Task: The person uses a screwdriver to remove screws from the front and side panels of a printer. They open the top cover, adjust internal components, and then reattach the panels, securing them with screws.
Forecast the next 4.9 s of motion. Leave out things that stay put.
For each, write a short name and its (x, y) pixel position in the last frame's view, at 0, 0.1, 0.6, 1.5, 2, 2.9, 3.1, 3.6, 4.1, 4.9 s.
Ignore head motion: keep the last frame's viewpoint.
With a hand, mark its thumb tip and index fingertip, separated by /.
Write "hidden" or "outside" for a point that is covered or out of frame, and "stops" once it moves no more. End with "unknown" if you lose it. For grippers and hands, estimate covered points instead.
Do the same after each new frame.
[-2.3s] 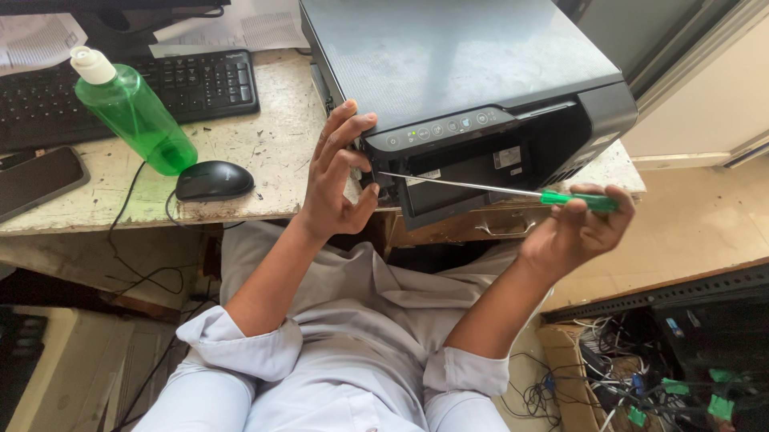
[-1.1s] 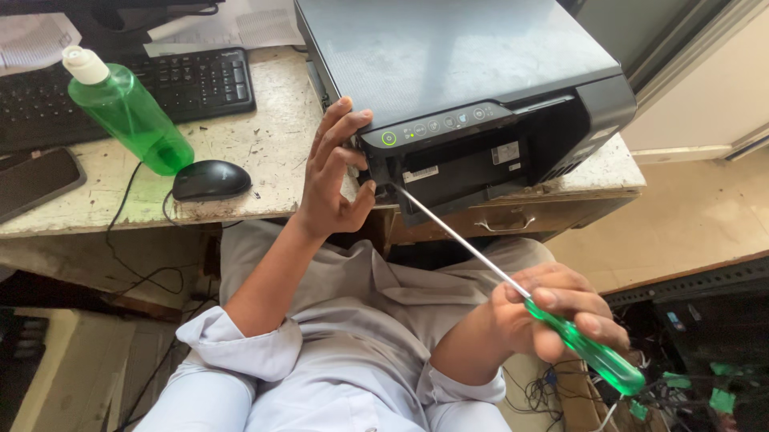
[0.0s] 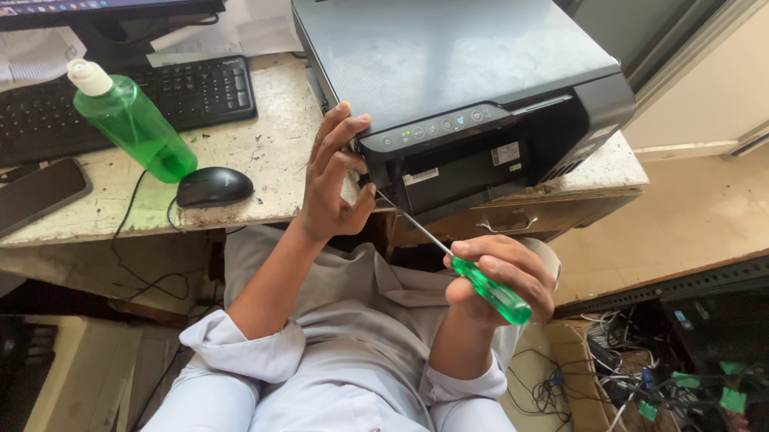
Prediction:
green-handled screwdriver: (459, 264) (465, 276) (459, 262) (468, 264) (482, 278) (475, 274) (462, 263) (499, 302) (475, 270) (473, 261)
right hand: (453, 298)/(494, 264) (465, 307)/(500, 276) (454, 288)/(495, 260) (461, 293)/(508, 268) (496, 289)/(524, 278) (471, 305)/(513, 277) (455, 291)/(499, 263) (500, 344)/(545, 314) (470, 303)/(512, 275) (471, 290)/(511, 264)

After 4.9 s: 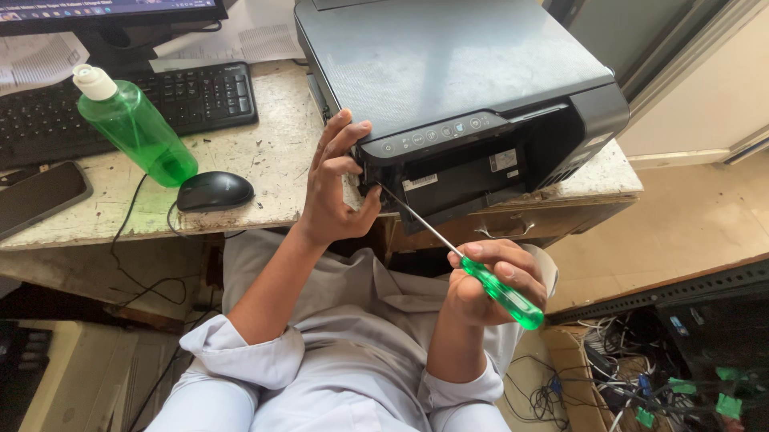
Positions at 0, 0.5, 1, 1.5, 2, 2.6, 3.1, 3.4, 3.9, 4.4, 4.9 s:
green-handled screwdriver: (469, 264) (474, 272) (476, 268) (488, 246) (496, 278) (507, 257) (477, 307) (490, 306) (479, 313) (453, 321) (486, 308)
right hand: (467, 293)/(506, 266) (473, 302)/(515, 277) (473, 297)/(506, 267) (428, 202)/(424, 188) (405, 189)/(400, 180) (406, 190)/(419, 197) (398, 202)/(414, 206) (407, 203)/(423, 209) (406, 207)/(419, 212) (400, 214)/(404, 200) (403, 220)/(405, 215)

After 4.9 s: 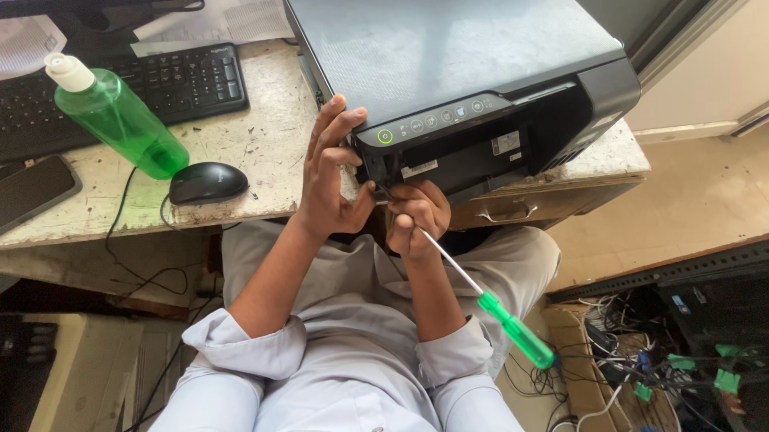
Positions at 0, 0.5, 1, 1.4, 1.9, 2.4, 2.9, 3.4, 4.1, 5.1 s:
green-handled screwdriver: (488, 301) (491, 318) (485, 320) (458, 255) (253, 166) (88, 195) (163, 187) (171, 200) stops
left hand: (374, 171)/(355, 161) (368, 166)/(356, 156) (370, 167)/(357, 159) (365, 193)/(365, 171) (276, 170)/(307, 197) (83, 179)/(110, 191) (134, 151)/(134, 177) (140, 154)/(134, 183) (143, 155)/(137, 183) (147, 152)/(141, 182)
right hand: (400, 213)/(402, 206) (407, 228)/(406, 208) (404, 226)/(407, 208) (385, 214)/(395, 220) (313, 213)/(313, 223) (195, 211)/(169, 169) (207, 219)/(183, 189) (212, 220)/(170, 184) (222, 217)/(175, 176) (218, 216)/(186, 194)

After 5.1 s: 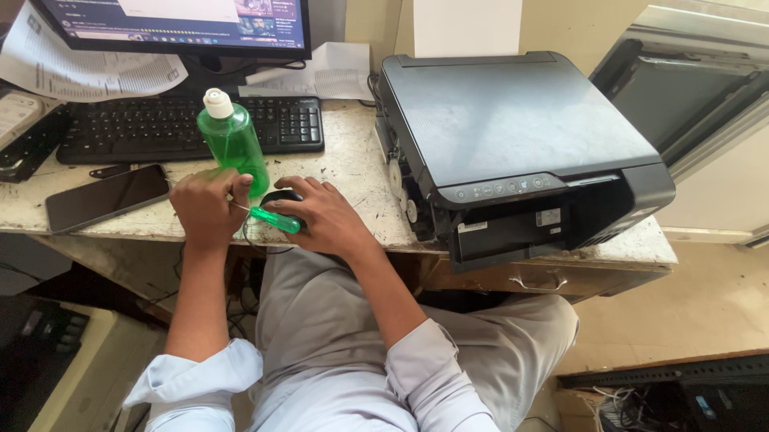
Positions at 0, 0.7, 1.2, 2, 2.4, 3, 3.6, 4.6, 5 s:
green-handled screwdriver: (256, 212) (262, 215) (345, 248) (536, 239) (554, 259) (550, 247) (529, 222) (478, 224) (500, 204)
left hand: (250, 169)/(231, 192) (248, 171)/(229, 194) (343, 209)/(327, 198) (503, 230)/(504, 241) (452, 198)/(460, 210) (443, 224)/(448, 196) (469, 240)/(468, 180) (403, 187)/(399, 141) (403, 187)/(401, 143)
right hand: (286, 233)/(266, 209) (279, 244)/(272, 192) (334, 269)/(339, 243) (556, 288)/(547, 253) (574, 301)/(555, 266) (564, 293)/(550, 256) (515, 238)/(524, 218) (437, 281)/(454, 207) (511, 253)/(485, 208)

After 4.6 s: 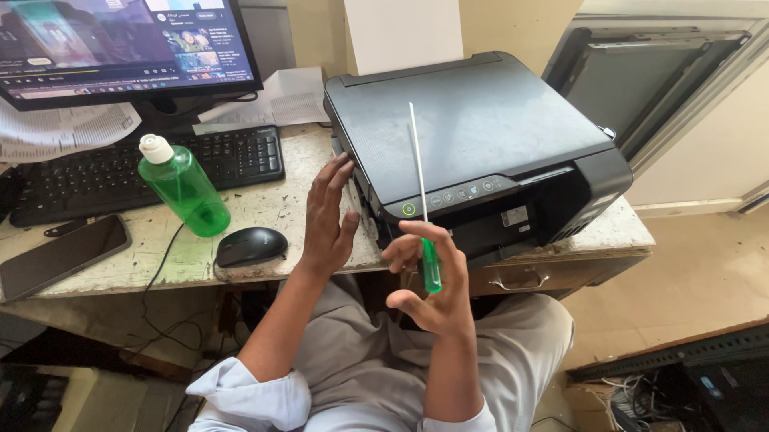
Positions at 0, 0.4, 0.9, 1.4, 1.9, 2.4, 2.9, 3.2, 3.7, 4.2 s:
green-handled screwdriver: (428, 239) (450, 214) (472, 225) (463, 250) (533, 358) (498, 374) (299, 219) (351, 207) (390, 253) (390, 257)
left hand: (357, 209)/(349, 163) (358, 208)/(351, 164) (363, 211)/(351, 166) (393, 248)/(360, 175) (384, 235)/(360, 173) (374, 235)/(359, 177) (312, 224)/(325, 229) (346, 211)/(350, 216) (377, 234)/(369, 230) (376, 235)/(368, 230)
right hand: (391, 305)/(405, 224) (464, 266)/(440, 220) (460, 288)/(445, 261) (419, 296)/(435, 261) (521, 403)/(530, 350) (504, 417)/(504, 353) (337, 270)/(349, 244) (249, 313)/(223, 294) (246, 276)/(215, 259) (247, 272)/(217, 257)

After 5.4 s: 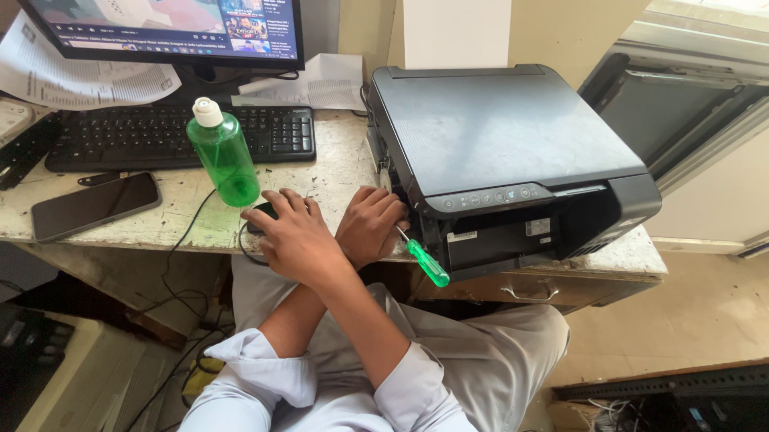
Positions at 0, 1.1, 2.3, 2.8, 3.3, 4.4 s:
green-handled screwdriver: (413, 246) (459, 263) (540, 310) (564, 383) (534, 343) (549, 370)
left hand: (404, 222)/(398, 217) (408, 226)/(393, 217) (424, 246)/(395, 226) stops
right hand: (267, 244)/(245, 214) (445, 269)/(460, 252) (500, 289)/(486, 265) (513, 333)/(498, 290) (500, 312)/(485, 279) (508, 337)/(488, 305)

